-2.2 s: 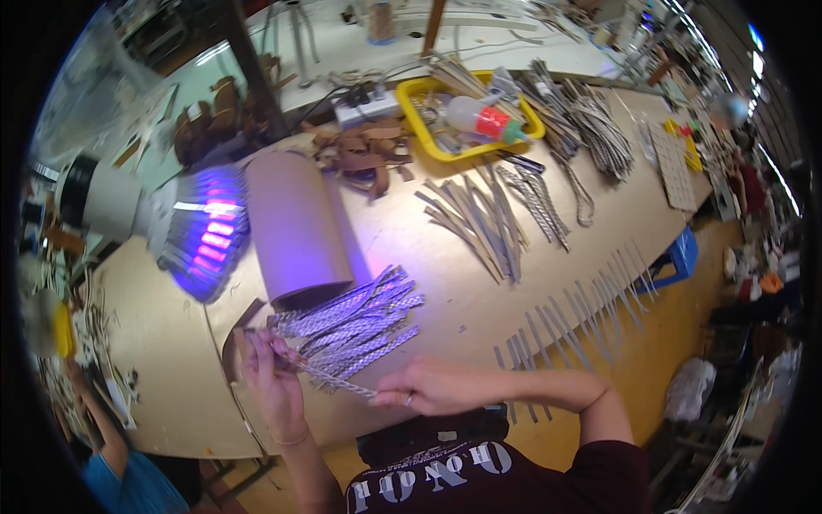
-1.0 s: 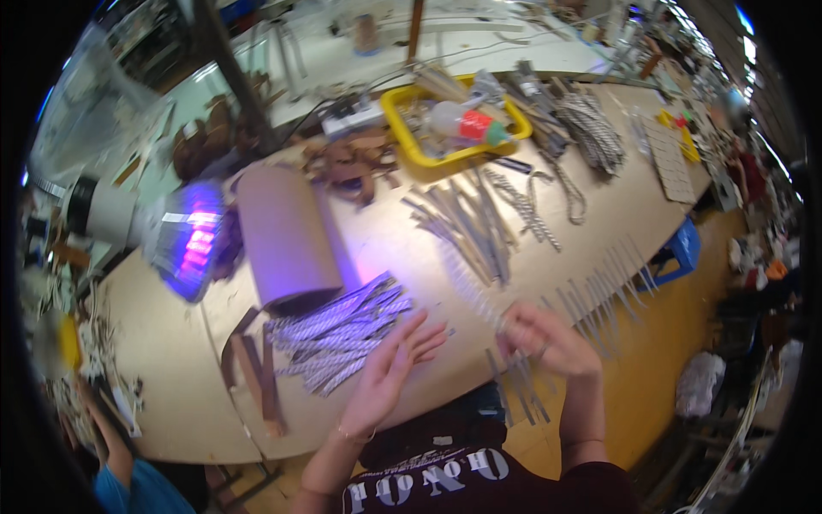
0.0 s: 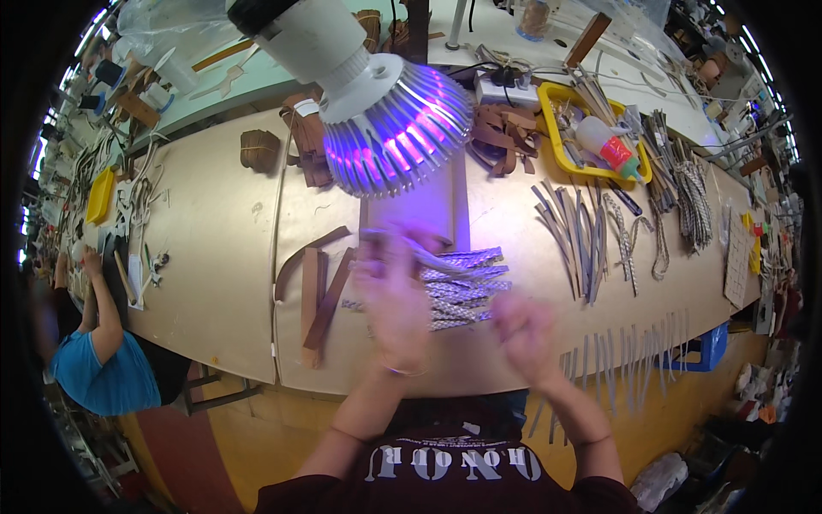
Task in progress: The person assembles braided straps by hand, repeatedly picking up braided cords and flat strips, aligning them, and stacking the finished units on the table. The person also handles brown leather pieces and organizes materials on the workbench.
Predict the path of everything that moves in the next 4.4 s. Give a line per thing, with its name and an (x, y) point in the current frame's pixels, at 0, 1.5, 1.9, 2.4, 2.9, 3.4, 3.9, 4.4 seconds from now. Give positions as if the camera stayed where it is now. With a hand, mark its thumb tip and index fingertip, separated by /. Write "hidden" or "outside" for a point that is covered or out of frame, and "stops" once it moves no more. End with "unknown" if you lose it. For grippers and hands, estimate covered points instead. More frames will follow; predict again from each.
braided silver strap: (443, 267) (453, 286) (440, 299) hidden hidden hidden hidden hidden
braided silver strap: (625, 247) (625, 247) (625, 247) (625, 247) (666, 261) (499, 270) (428, 311) (416, 313)
left hand: (376, 226)/(384, 213) (425, 243)/(439, 234) (397, 291)/(390, 283) (361, 287)/(352, 268) (357, 303)/(356, 288) (448, 283)/(467, 258) (370, 253)/(394, 260) (344, 270)/(357, 269)
right hand: (468, 330)/(483, 348) (470, 337)/(484, 357) (498, 306)/(501, 319) (632, 281)/(637, 284) (683, 292)/(679, 287) (545, 316)/(531, 293) (469, 367)/(471, 375) (459, 338)/(457, 345)

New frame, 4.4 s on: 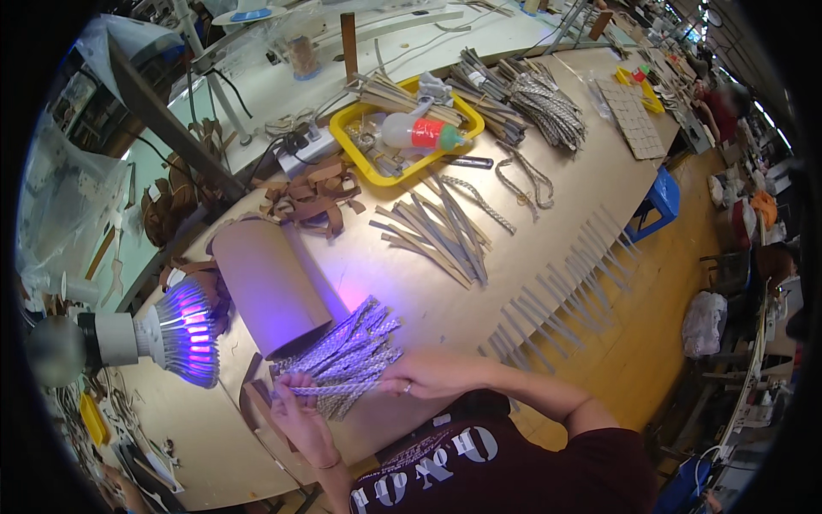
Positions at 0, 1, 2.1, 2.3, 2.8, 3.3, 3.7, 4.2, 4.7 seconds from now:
braided silver strap: (480, 202) (399, 297) (326, 353) (311, 313) (311, 382) (316, 377) (336, 370) hidden hidden
left hand: (275, 386)/(284, 378) (372, 325)/(378, 299) (277, 331)/(290, 315) (283, 321)/(291, 304) (276, 349)/(285, 340) (257, 379)/(265, 371) (301, 385)/(294, 380) (289, 400)/(254, 406) (324, 387)/(312, 379)
right hand: (381, 389)/(389, 390) (414, 310)/(415, 308) (318, 381)/(344, 383) (317, 331)/(340, 353) (322, 400)/(337, 398) (354, 380)/(373, 385) (424, 319)/(421, 308) (524, 192)/(532, 188) (559, 169)/(555, 174)

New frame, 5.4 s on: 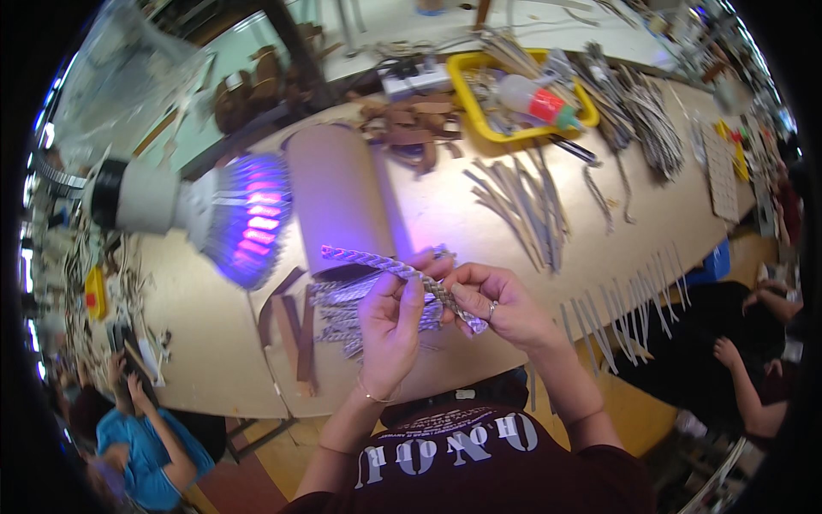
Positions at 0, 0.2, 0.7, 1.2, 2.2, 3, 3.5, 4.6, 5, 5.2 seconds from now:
braided silver strap: (408, 271) (368, 281) (359, 322) (355, 345) (383, 303) (396, 308) hidden hidden hidden hidden
braided silver strap: (597, 197) (597, 197) (597, 197) (597, 197) (597, 197) (597, 197) (595, 192) (633, 178) (612, 187) (607, 189)
braided silver strap: (625, 190) (625, 190) (625, 190) (625, 190) (625, 190) (625, 190) (625, 190) (625, 190) (602, 183) (596, 206)
pile of braided silver straps: (372, 306) (372, 306) (372, 306) (372, 306) (372, 306) (372, 306) (372, 306) (400, 294) (393, 286) (393, 290)
left hand: (417, 283)/(423, 254) (374, 279)/(390, 262) (336, 283)/(362, 309) (333, 294)/(343, 312) (336, 296)/(337, 285) (362, 317)/(346, 295) (417, 358)/(396, 298) (403, 338)/(375, 282) (389, 335)/(357, 272) (394, 335)/(366, 280)
right hand: (459, 286)/(442, 292) (419, 319)/(415, 337) (401, 386)/(425, 375) (407, 393)/(431, 381) (438, 296)/(456, 320) (448, 319)/(450, 310) (607, 215)/(608, 214) (641, 198)/(641, 192) (613, 217)/(628, 212) (619, 218)/(623, 223)

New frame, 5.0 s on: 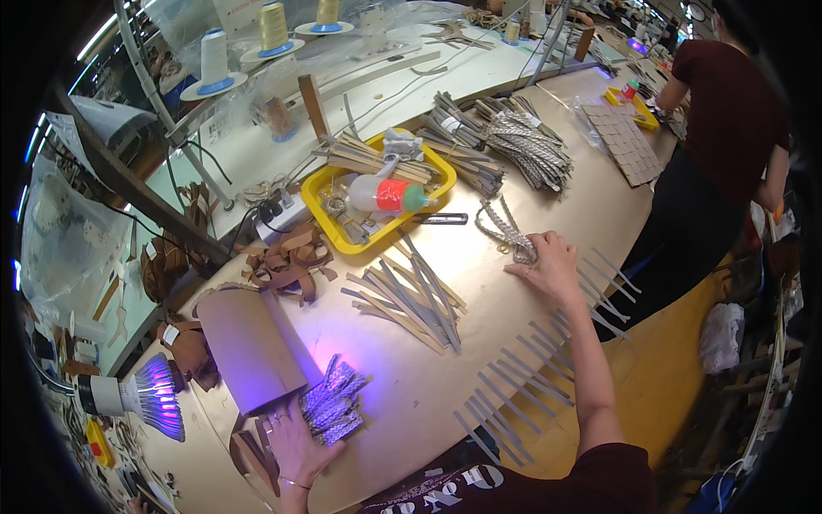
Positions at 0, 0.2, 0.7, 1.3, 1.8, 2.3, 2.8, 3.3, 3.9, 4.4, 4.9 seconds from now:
braided silver strap: (506, 229) (501, 233) (549, 215) hidden hidden (517, 237) stops
braided silver strap: (489, 233) (492, 258) (511, 227) hidden hidden hidden hidden hidden hidden hidden hidden
pile of braided silver straps: (321, 405) (322, 408) (348, 406) (345, 413) (357, 408) (342, 415) (353, 415) (372, 401) (379, 399) hidden hidden
left hand: (339, 444)/(293, 399) (344, 443)/(302, 404) (374, 426)/(342, 394) (387, 441)/(310, 396) (399, 425)/(331, 386) (370, 446)/(317, 412) (366, 401)/(336, 369) (397, 384)/(386, 347) (404, 377)/(396, 341) (408, 375)/(402, 338) (390, 380)/(381, 347)
right hand: (515, 259)/(531, 244) (521, 257)/(530, 257) (542, 241)/(536, 252) (464, 339)/(443, 279) (400, 405)/(354, 371) (382, 427)/(343, 401) (370, 431)/(324, 388) (343, 374)/(345, 331) (338, 359)/(345, 342) (325, 370)/(330, 353) (319, 382)/(321, 359)

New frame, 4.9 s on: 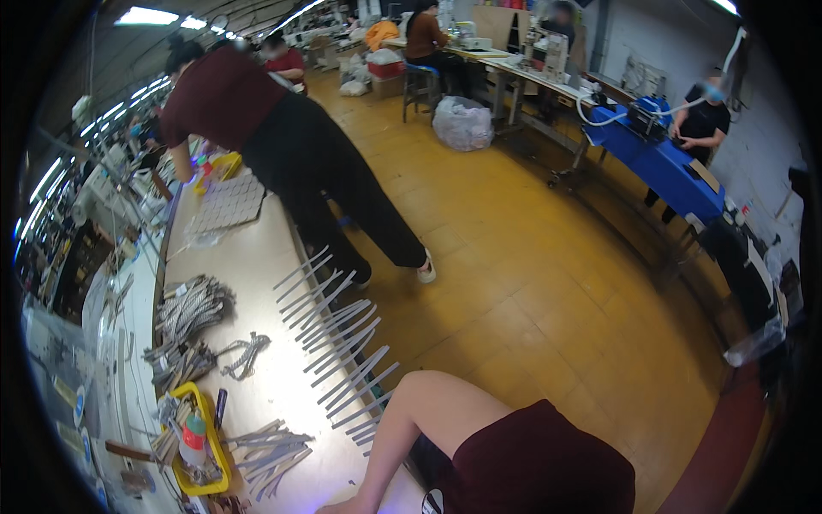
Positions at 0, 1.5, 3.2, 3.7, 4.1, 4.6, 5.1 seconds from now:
bunch of flat beige strips: (267, 456) (271, 456) (244, 450) (256, 478) (277, 474) (199, 463) (208, 467)
left hand: (349, 489)/(312, 489) outside (389, 510)/(342, 513) outside/(337, 513) outside (369, 513)/(332, 509) (362, 510)/(334, 505)
right hand: outside (306, 451)/(255, 427) (267, 434)/(267, 430) (264, 455)/(255, 447) (269, 445)/(261, 444) (214, 461)/(197, 441) (223, 466)/(185, 439)

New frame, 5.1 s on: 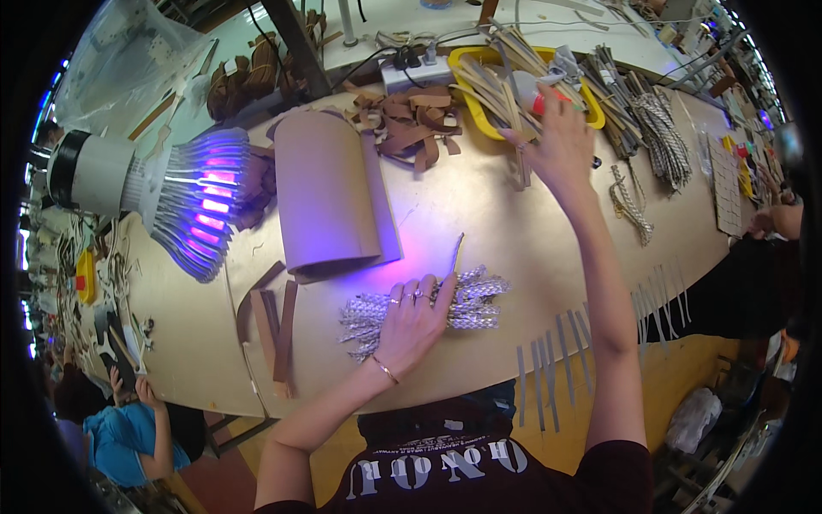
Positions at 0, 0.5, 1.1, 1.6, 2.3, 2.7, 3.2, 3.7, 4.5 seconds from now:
pile of braided silver straps: (421, 311) (482, 242) (506, 213) stops
thin gray tape strip: hidden (591, 350) (566, 354) (569, 352) (614, 366) (514, 317) (545, 301) (587, 293) (472, 336)
braided silver strap: hidden hidden hidden hidden hidden hidden hidden (485, 241) (463, 293)
left hand: (431, 304)/(447, 274) (491, 232)/(506, 207) (456, 332)/(458, 275) (488, 317)/(485, 269) (518, 272)/(488, 214) (481, 322)/(485, 306) (495, 253)/(501, 225) (481, 263)/(489, 255) (416, 305)/(418, 287)
right hand: (509, 131)/(546, 88) (611, 280)/(625, 256) (563, 358)/(575, 361) (564, 353)/(573, 360) (603, 367)/(612, 363) (526, 334)/(538, 316) (546, 307)/(553, 306) (587, 298)/(588, 301) (489, 352)/(493, 351)

